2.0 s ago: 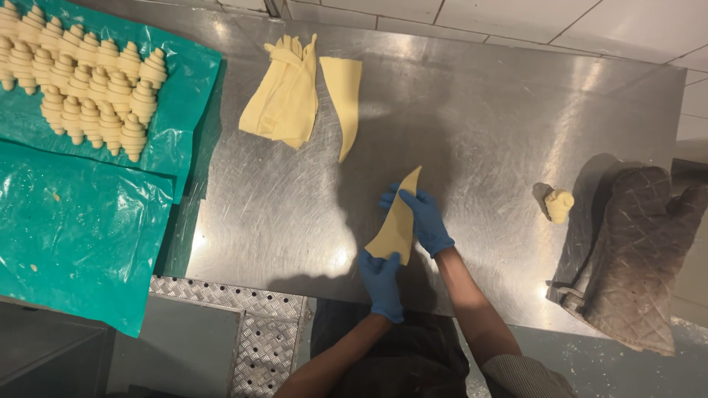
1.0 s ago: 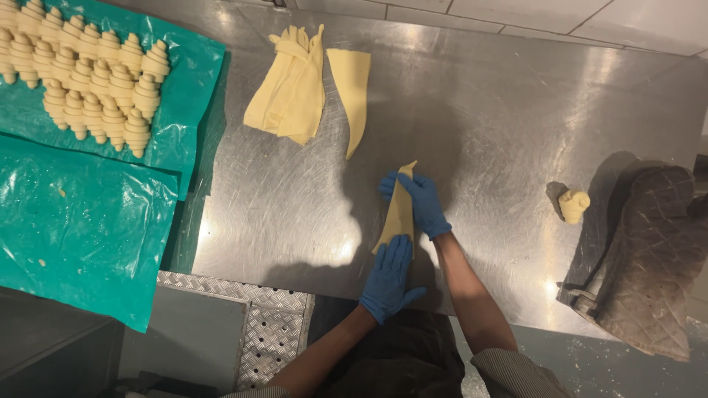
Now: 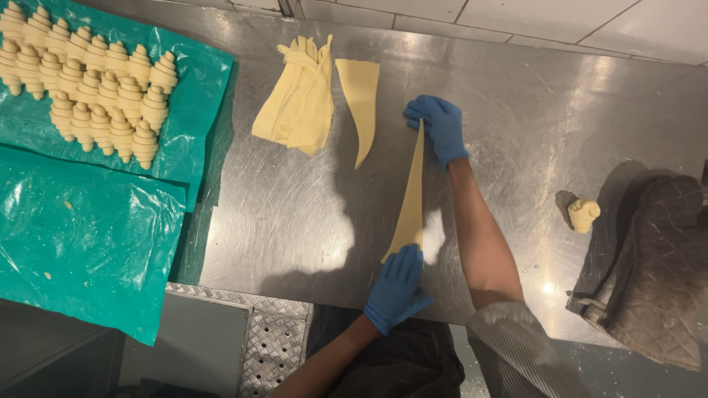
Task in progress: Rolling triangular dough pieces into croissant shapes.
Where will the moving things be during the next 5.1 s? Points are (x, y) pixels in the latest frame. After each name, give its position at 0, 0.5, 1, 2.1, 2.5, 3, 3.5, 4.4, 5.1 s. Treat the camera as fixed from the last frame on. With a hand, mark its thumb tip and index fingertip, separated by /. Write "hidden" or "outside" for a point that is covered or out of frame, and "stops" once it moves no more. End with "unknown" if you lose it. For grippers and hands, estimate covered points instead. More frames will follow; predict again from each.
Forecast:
dough triangle / croissant: (410, 210) (410, 214) (410, 217) (412, 211) (412, 210) (411, 217) (410, 213) (421, 195) (436, 231)
left hand: (431, 302)/(418, 252) (398, 292)/(391, 251) (399, 308)/(394, 267) (413, 304)/(402, 253) (416, 294)/(405, 245) (401, 250)/(406, 233) (401, 236)/(404, 222) (411, 193)/(418, 182) (422, 235)/(432, 214)
right hand: (425, 99)/(416, 103) (410, 281)/(426, 253) (407, 295)/(420, 269) (399, 283)/(411, 255) (402, 275)/(411, 247) (414, 251)/(417, 238) (412, 242)/(415, 226) (427, 204)/(437, 165) (446, 248)/(447, 202)

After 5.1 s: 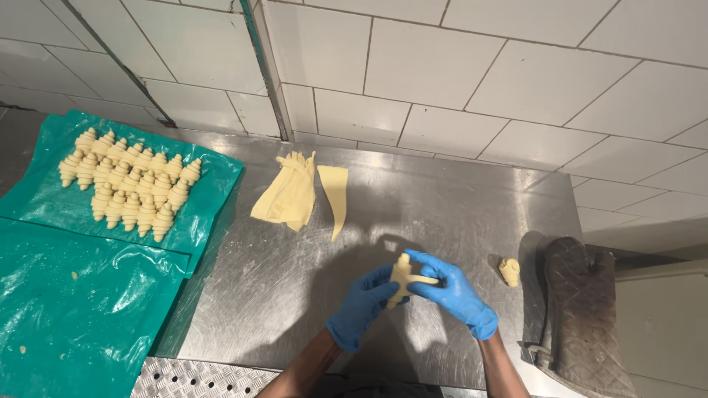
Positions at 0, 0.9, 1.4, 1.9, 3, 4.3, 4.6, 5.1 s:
dough triangle / croissant: (402, 279) (408, 288) (413, 288) (416, 280) (104, 224) (99, 210) stops
dough triangle / croissant: (335, 195) (335, 195) (335, 195) (335, 195) (335, 195) (341, 207) (332, 234) (383, 306)
flat dough triangle: (335, 195) (335, 195) (335, 195) (335, 195) (335, 195) (341, 207) (332, 234) (387, 303)
left hand: (392, 285)/(399, 270) (396, 291)/(407, 278) (404, 288)/(418, 276) (403, 280)/(418, 268) (115, 228)/(101, 223) (288, 308)/(285, 293) (338, 270)/(337, 271) (383, 314)/(383, 314)
right hand: (410, 288)/(406, 253) (421, 289)/(420, 252) (428, 283)/(426, 250) (430, 276)/(430, 246) (342, 267)/(338, 255) (339, 192)/(341, 184) (341, 247)/(340, 235) (390, 317)/(386, 302)

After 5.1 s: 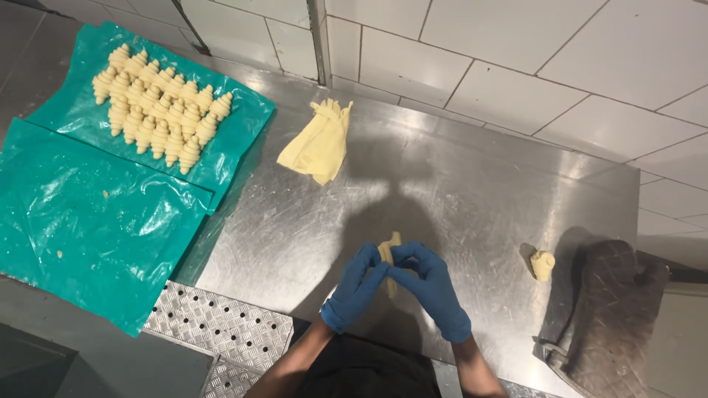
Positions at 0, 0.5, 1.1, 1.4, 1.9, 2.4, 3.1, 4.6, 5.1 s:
dough triangle / croissant: (387, 256) (398, 261) (398, 246) (385, 239) (410, 233) (386, 231) (399, 243) (396, 235) (394, 223)
flat dough triangle: (392, 254) (404, 261) (413, 245) (424, 246) (467, 227) (609, 171) (527, 190) stops
left hand: (385, 266)/(386, 266) (392, 266)/(392, 264) (386, 249)/(392, 244) (363, 238)/(373, 236) (391, 260)/(386, 227) (378, 266)/(373, 228) (400, 272)/(384, 243) (408, 327)/(398, 283) (405, 327)/(393, 284)
right hand: (391, 271)/(390, 255) (406, 262)/(402, 254) (427, 246)/(420, 241) (452, 245)/(439, 237) (499, 216)/(492, 213) (630, 164)/(625, 166) (424, 232)/(406, 226) (406, 189)/(399, 189) (411, 154)/(403, 156)

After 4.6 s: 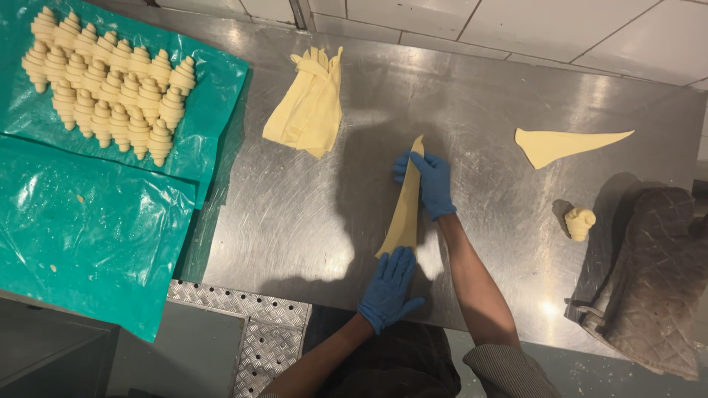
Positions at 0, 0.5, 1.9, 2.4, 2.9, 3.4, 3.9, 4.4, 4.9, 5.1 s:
left hand: (424, 301)/(410, 257) (420, 300)/(406, 258) (387, 292)/(377, 254) (405, 310)/(392, 261) (406, 293)/(395, 244) (409, 281)/(398, 232) (396, 243)/(399, 233) (396, 235)/(402, 219) (406, 217)/(417, 188) (410, 207)/(415, 193)
right hand: (413, 154)/(406, 153) (417, 110)/(408, 114) (407, 288)/(416, 264) (387, 292)/(399, 263) (393, 275)/(407, 247) (394, 265)/(405, 237) (404, 248)/(409, 234) (409, 236)/(413, 222) (418, 223)/(457, 188) (407, 214)/(426, 165)

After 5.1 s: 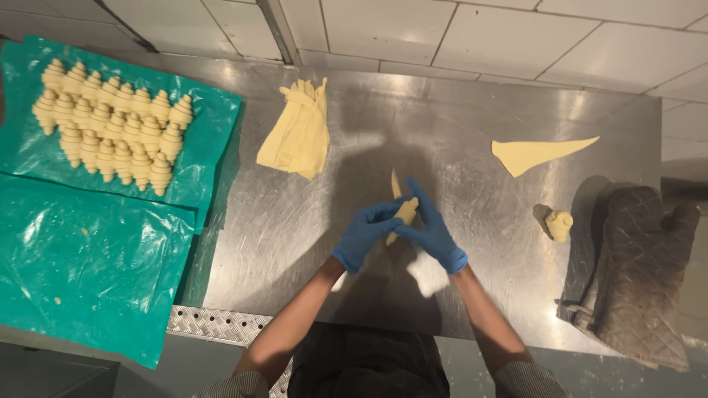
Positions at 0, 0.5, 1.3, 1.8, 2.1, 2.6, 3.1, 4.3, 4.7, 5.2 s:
dough triangle / croissant: (403, 217) (395, 248) (404, 268) (401, 273) (403, 275) (402, 273) (404, 276) (377, 257) (162, 207) (29, 149)
left hand: (398, 222)/(402, 207) (390, 243)/(400, 230) (398, 257)/(407, 239) (399, 261)/(411, 243) (399, 261)/(411, 243) (401, 264)/(413, 245) (397, 266)/(413, 247) (380, 250)/(391, 220) (200, 206)/(203, 190) (89, 154)/(74, 138)
right hand: (396, 228)/(411, 181) (401, 253)/(400, 202) (417, 268)/(416, 220) (421, 266)/(419, 220) (422, 268)/(420, 223) (419, 266)/(417, 226) (427, 262)/(429, 223) (407, 232)/(404, 197) (328, 185)/(327, 163) (313, 182)/(317, 164)

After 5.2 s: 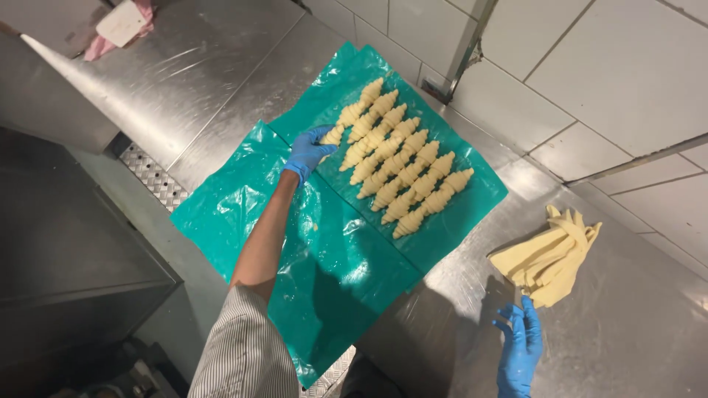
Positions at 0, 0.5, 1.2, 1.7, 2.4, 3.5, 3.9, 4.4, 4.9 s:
dough triangle / croissant: (331, 139) (337, 136) hidden hidden hidden (350, 141) stops
left hand: (337, 148)/(335, 128) (339, 148)/(337, 127) (385, 309)/(389, 296) outside outside outside outside outside outside
right hand: (516, 316)/(523, 298) (530, 328)/(540, 312) outside outside outside outside/(522, 397) outside/(520, 397) (571, 383)/(552, 368) (598, 334)/(577, 324)

